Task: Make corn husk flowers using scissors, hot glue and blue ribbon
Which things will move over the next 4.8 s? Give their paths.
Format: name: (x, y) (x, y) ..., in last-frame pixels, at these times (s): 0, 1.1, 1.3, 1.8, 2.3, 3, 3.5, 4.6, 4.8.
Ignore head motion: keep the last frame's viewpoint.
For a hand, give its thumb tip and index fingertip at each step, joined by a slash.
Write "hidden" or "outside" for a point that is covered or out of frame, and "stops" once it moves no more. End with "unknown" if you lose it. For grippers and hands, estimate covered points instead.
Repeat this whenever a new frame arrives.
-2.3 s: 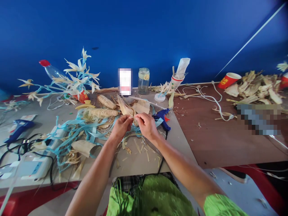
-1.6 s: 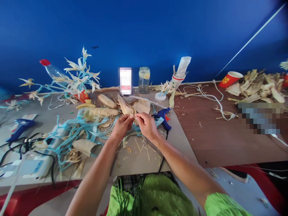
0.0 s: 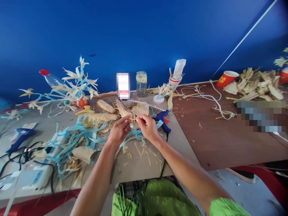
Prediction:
left hand: (129, 121)/(131, 116) (133, 122)/(132, 122) (132, 122)/(131, 121) (134, 122)/(132, 120) (132, 121)/(130, 121) (135, 124)/(131, 118) (137, 126)/(134, 119) (138, 126)/(137, 124) (137, 126)/(137, 124)
right hand: (138, 119)/(136, 121) (136, 121)/(134, 122) (136, 122)/(134, 123) (137, 120)/(136, 122) (132, 123)/(134, 125) (133, 123)/(133, 123) (136, 121)/(136, 122) stops

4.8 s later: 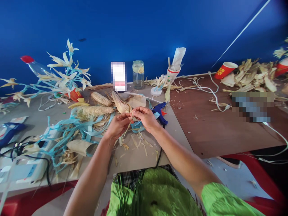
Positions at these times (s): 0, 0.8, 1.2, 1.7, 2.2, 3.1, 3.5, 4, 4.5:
small corn husk strip: (131, 116) (131, 116) (131, 117) (130, 116) (131, 117) (118, 116) stops
left hand: (133, 118)/(133, 117) (133, 117)/(131, 117) (134, 117)/(132, 118) (133, 117)/(131, 118) (134, 117)/(132, 120) (119, 110)/(118, 112) (117, 111)/(115, 112) (117, 112)/(116, 113) (119, 112)/(117, 114)
right hand: (132, 112)/(133, 114) (133, 112)/(133, 113) (132, 112)/(136, 115) (132, 113)/(130, 113) (132, 112)/(135, 115) (135, 110)/(134, 108) (135, 108)/(135, 106) (148, 115)/(145, 115) (145, 119)/(146, 116)

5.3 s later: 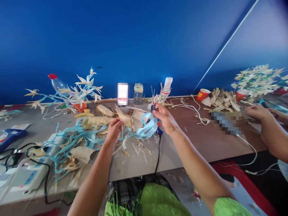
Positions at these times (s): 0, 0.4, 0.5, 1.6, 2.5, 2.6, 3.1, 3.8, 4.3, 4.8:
small corn husk strip: (122, 126) (122, 126) (123, 126) (135, 125) (135, 123) (134, 123) (129, 121) (127, 121) stops
black-handled scissors: (153, 105) (143, 107) (138, 114) (139, 115) (139, 116) (139, 116) (139, 121) (133, 127) stops
looped light blue ribbon: (147, 127) (143, 150) stops
left hand: (123, 120)/(122, 121) (124, 121)/(122, 122) (125, 120)/(123, 122) (136, 130)/(134, 132) (137, 128)/(135, 129) (136, 127)/(135, 128) (129, 121)/(128, 123) (128, 120)/(126, 123) stops
right hand: (152, 111)/(151, 104) (140, 114)/(140, 105) (136, 119)/(134, 113) (136, 122)/(135, 115) (136, 121)/(137, 116) (136, 121)/(138, 116) (136, 124)/(135, 118) (134, 133)/(131, 126) stops

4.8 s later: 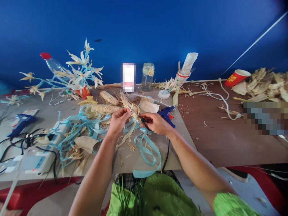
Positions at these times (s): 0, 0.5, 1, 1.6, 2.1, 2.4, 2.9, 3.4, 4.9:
black-handled scissors: (140, 118) (139, 119) (139, 119) (139, 118) (139, 119) (139, 119) (139, 118) (139, 119) (145, 110)
left hand: (132, 112)/(130, 114) (132, 112)/(130, 115) (132, 112)/(130, 116) (132, 113)/(129, 116) (132, 114)/(130, 115) (132, 114)/(130, 115) (132, 114)/(130, 115) (132, 114)/(129, 116) (131, 122)/(132, 124)
right hand: (140, 125)/(136, 117) (140, 126)/(136, 118) (140, 126)/(137, 119) (141, 125)/(137, 118) (141, 126)/(137, 118) (141, 126)/(136, 117) (141, 125)/(137, 118) (141, 126)/(137, 119) (146, 117)/(148, 109)

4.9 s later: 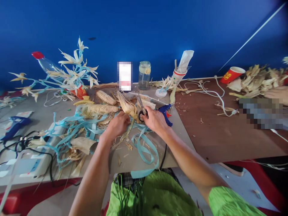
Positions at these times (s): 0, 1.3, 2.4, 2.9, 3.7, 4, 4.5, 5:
small corn husk strip: hidden (131, 113) (135, 115) (137, 114) (139, 112) (140, 112) (138, 117) (138, 116)
black-handled scissors: (142, 109) (138, 115) hidden hidden (140, 119) stops
left hand: (128, 122)/(129, 123) (133, 115)/(130, 115) (137, 118)/(135, 119) (137, 117)/(137, 118) (134, 115)/(137, 111) (136, 118)/(138, 109) (139, 120)/(140, 115) (138, 119)/(137, 118)
right hand: (143, 116)/(145, 108) (142, 118)/(140, 117) (137, 115)/(135, 117) (138, 114)/(140, 118) (143, 111)/(141, 113) (143, 110)/(142, 113) (141, 113)/(140, 117) (141, 113)/(141, 116)

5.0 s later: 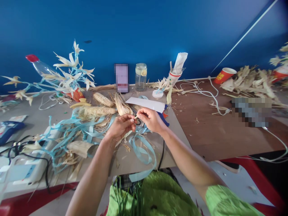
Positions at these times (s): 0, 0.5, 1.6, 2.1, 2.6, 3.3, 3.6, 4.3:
small corn husk strip: (135, 118) (136, 117) (118, 111) (120, 111) (120, 112) (126, 114) stops
left hand: (135, 120)/(135, 119) (135, 121)/(135, 114) (120, 111)/(120, 112) (123, 113)/(121, 113) (124, 113)/(123, 110) (128, 116)/(127, 113) (126, 118)/(125, 113) (127, 115)/(125, 114)
right hand: (138, 114)/(138, 117) (139, 114)/(138, 118) (136, 119)/(135, 122) (141, 114)/(141, 116) (140, 117)/(138, 119) (131, 129)/(127, 130) (132, 133)/(129, 135) (135, 139)/(133, 141)

